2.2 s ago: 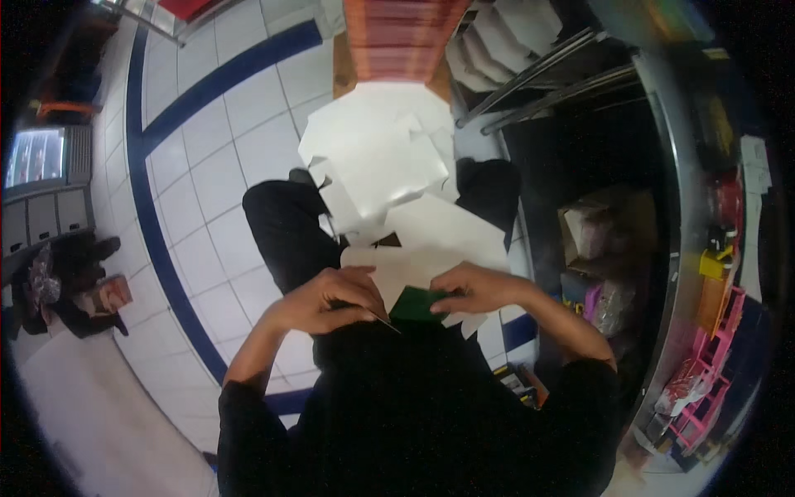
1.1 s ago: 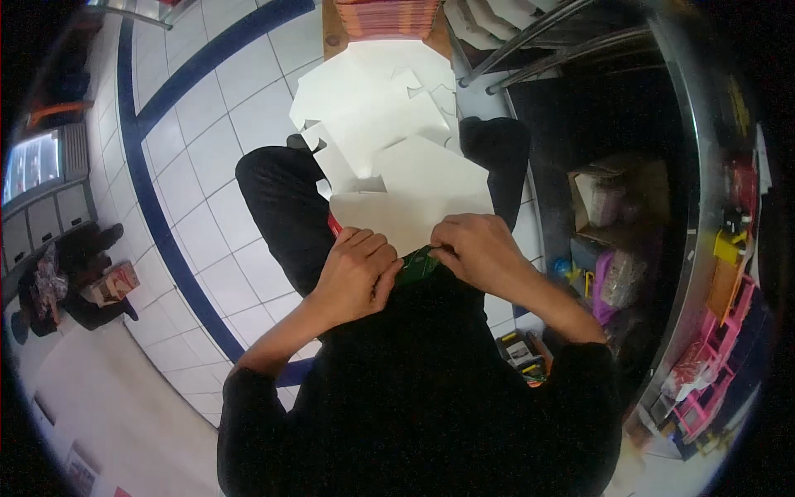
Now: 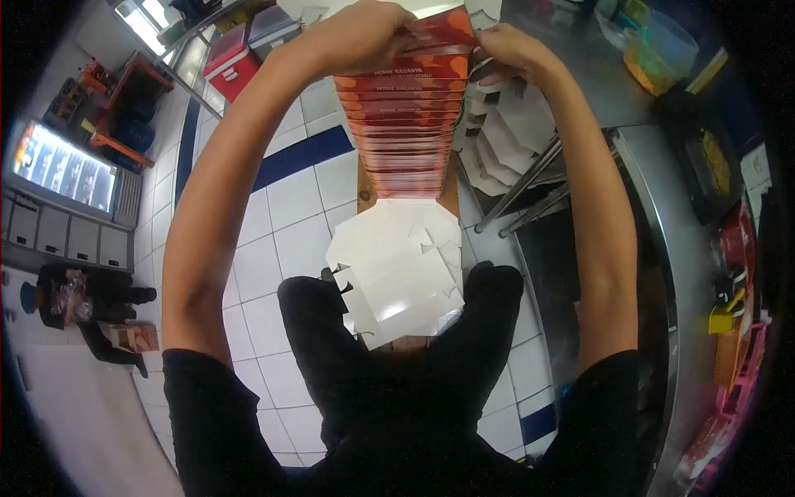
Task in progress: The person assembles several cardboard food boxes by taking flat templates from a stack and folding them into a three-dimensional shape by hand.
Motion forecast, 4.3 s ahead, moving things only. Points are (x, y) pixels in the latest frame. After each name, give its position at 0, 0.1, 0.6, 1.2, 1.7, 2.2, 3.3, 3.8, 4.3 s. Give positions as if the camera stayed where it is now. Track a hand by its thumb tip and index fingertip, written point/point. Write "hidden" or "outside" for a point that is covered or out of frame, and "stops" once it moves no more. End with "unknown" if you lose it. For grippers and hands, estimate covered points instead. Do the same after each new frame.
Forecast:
red and white cardboard food box: (422, 27) (426, 28) (423, 24) (431, 58) hidden hidden hidden hidden hidden
red and white cardboard food box: (391, 273) (391, 273) (391, 273) (391, 273) (390, 274) (367, 277) (484, 318) (491, 324) (481, 335)
left hand: (402, 46)/(405, 36) (408, 47)/(409, 39) (403, 59)/(406, 53) (388, 70)/(377, 38) (314, 271)/(315, 258) (353, 302)/(370, 300) (436, 362)/(433, 363) (426, 302)/(422, 317) (425, 331)/(424, 319)
right hand: (461, 36)/(466, 45) (464, 35)/(464, 45) (466, 35)/(470, 37) (473, 11)/(480, 36) (354, 316)/(376, 291) (382, 311)/(387, 311) (445, 347)/(442, 342) (439, 364)/(438, 351) (429, 353)/(429, 338)

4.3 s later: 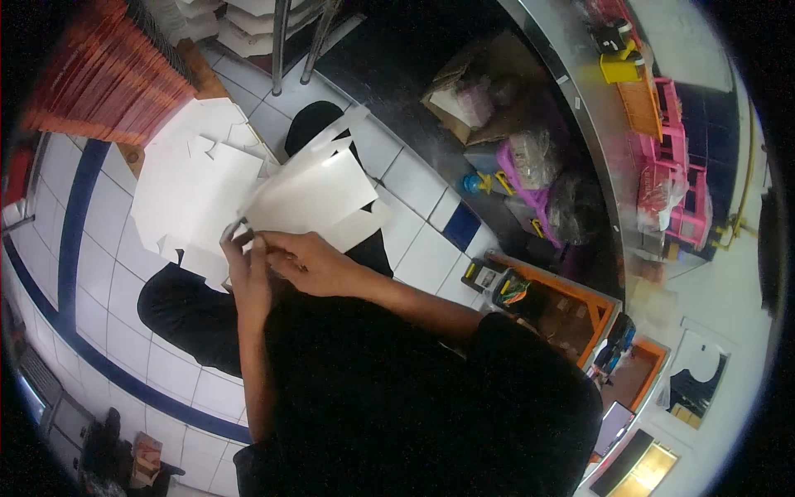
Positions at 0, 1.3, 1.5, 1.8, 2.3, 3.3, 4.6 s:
red and white cardboard food box: (311, 199) (277, 265) (273, 262) (274, 259) (263, 266) hidden hidden
left hand: (256, 240)/(250, 228) (281, 325)/(277, 324) stops
right hand: (274, 262)/(265, 245) (307, 315)/(313, 304) (314, 310)/(311, 299) (324, 294)/(321, 284) (304, 288)/(303, 279) unknown

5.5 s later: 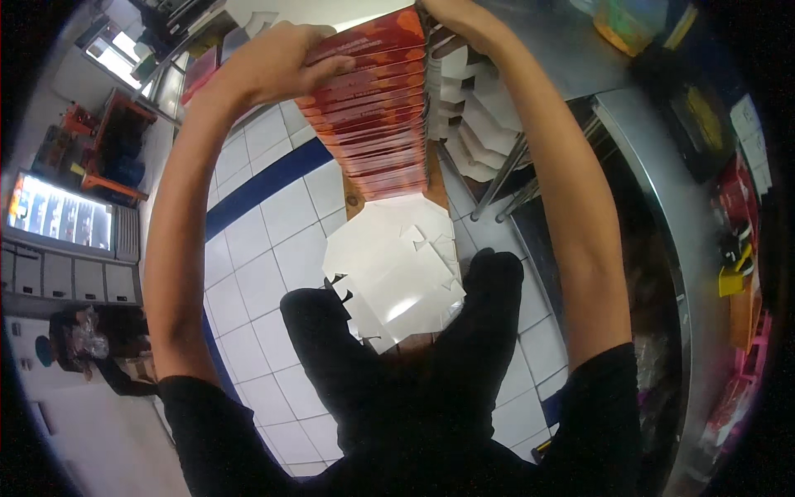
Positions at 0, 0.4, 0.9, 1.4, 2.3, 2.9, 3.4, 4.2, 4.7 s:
red and white cardboard food box: (363, 22) (356, 22) (345, 15) (349, 9) (352, 44) stops
red and white cardboard food box: (391, 273) (391, 273) (391, 273) (391, 273) (391, 273) (394, 272) (367, 291) (480, 312) (479, 308)
left hand: (349, 60)/(331, 53) (338, 50)/(318, 48) (387, 56)/(396, 40) (374, 60)/(385, 53) (282, 31)/(281, 51) (327, 302)/(340, 308) (364, 310)/(391, 305) (427, 368)/(427, 361) (430, 340)/(431, 339)
right hand: outside/(407, 16) outside/(419, 19) (424, 35)/(430, 46) (426, 47)/(435, 57) (419, 87)/(432, 76) (378, 306)/(384, 295) (394, 330)/(396, 328) (459, 323)/(452, 322) (448, 350)/(443, 342)

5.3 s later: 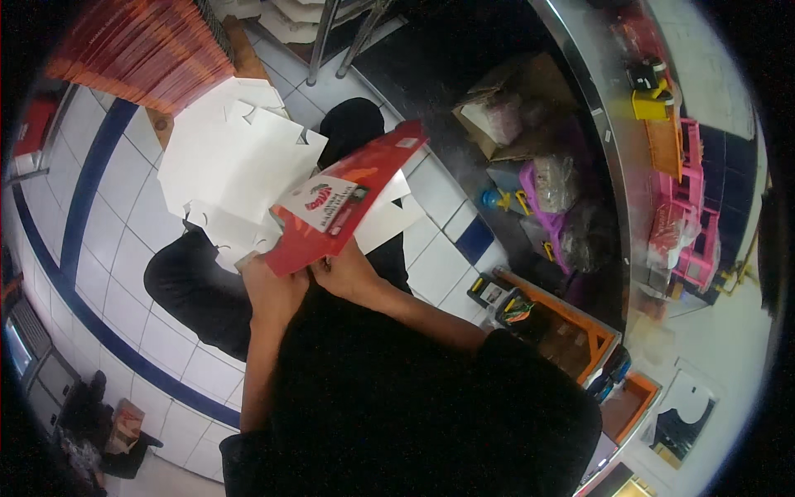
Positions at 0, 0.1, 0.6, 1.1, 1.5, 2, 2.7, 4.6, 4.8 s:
red and white cardboard food box: (348, 199) (343, 192) (289, 240) (304, 261) (308, 258) (291, 252) (191, 238) hidden hidden
left hand: (295, 247)/(289, 244) (291, 246)/(278, 231) (238, 242)/(252, 244) (286, 337)/(283, 326) (302, 316)/(298, 310) (298, 310)/(293, 312) (205, 276)/(195, 271) unknown
right hand: (308, 248)/(301, 241) (304, 248)/(296, 240) (360, 295)/(341, 274) (336, 304)/(347, 300) (335, 310)/(340, 304) (327, 284)/(329, 274) (248, 277)/(187, 246) unknown

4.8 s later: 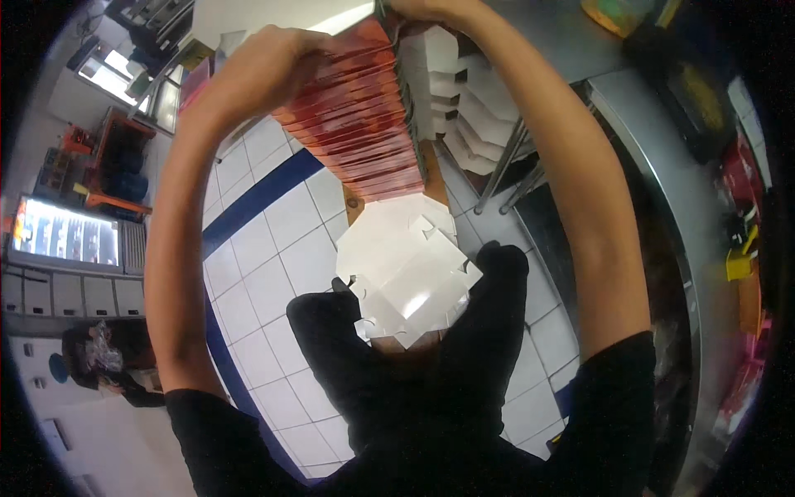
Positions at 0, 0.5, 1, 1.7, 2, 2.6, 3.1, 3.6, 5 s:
red and white cardboard food box: (317, 17) (324, 41) hidden hidden hidden hidden hidden hidden hidden
red and white cardboard food box: (404, 271) (404, 271) (404, 271) (399, 269) (377, 283) (473, 316) (488, 299) (475, 304) (435, 361)
left hand: (320, 62)/(334, 50) (322, 65)/(317, 52) (297, 70)/(271, 56) (341, 315)/(343, 308) (369, 315)/(383, 312) (424, 375)/(435, 357) (441, 363)/(440, 363) (432, 305)/(426, 318) (394, 408)/(394, 403)
right hand: outside outside/(379, 3) (404, 25)/(405, 36) (387, 306)/(394, 294) (393, 315)/(396, 311) (473, 318)/(466, 321) (454, 341)/(450, 338) (441, 363)/(438, 353) (440, 400)/(449, 400)

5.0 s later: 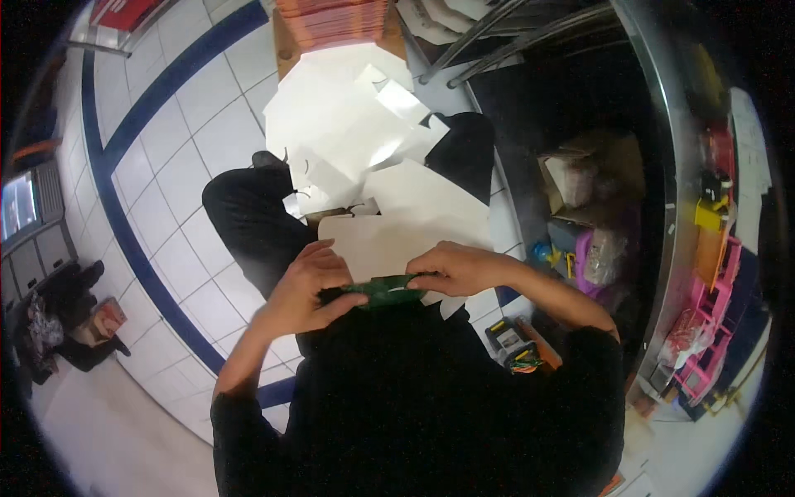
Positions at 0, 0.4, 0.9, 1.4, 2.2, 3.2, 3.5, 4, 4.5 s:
red and white cardboard food box: (410, 236) (405, 232) (394, 223) (363, 184) hidden hidden hidden hidden hidden
left hand: (357, 302)/(356, 295) (374, 282)/(373, 273) (367, 279)/(364, 278) (370, 252)/(367, 248) unknown
right hand: (413, 288)/(421, 286) (405, 286)/(413, 284) (424, 262)/(426, 255) (401, 253)/(399, 226) unknown

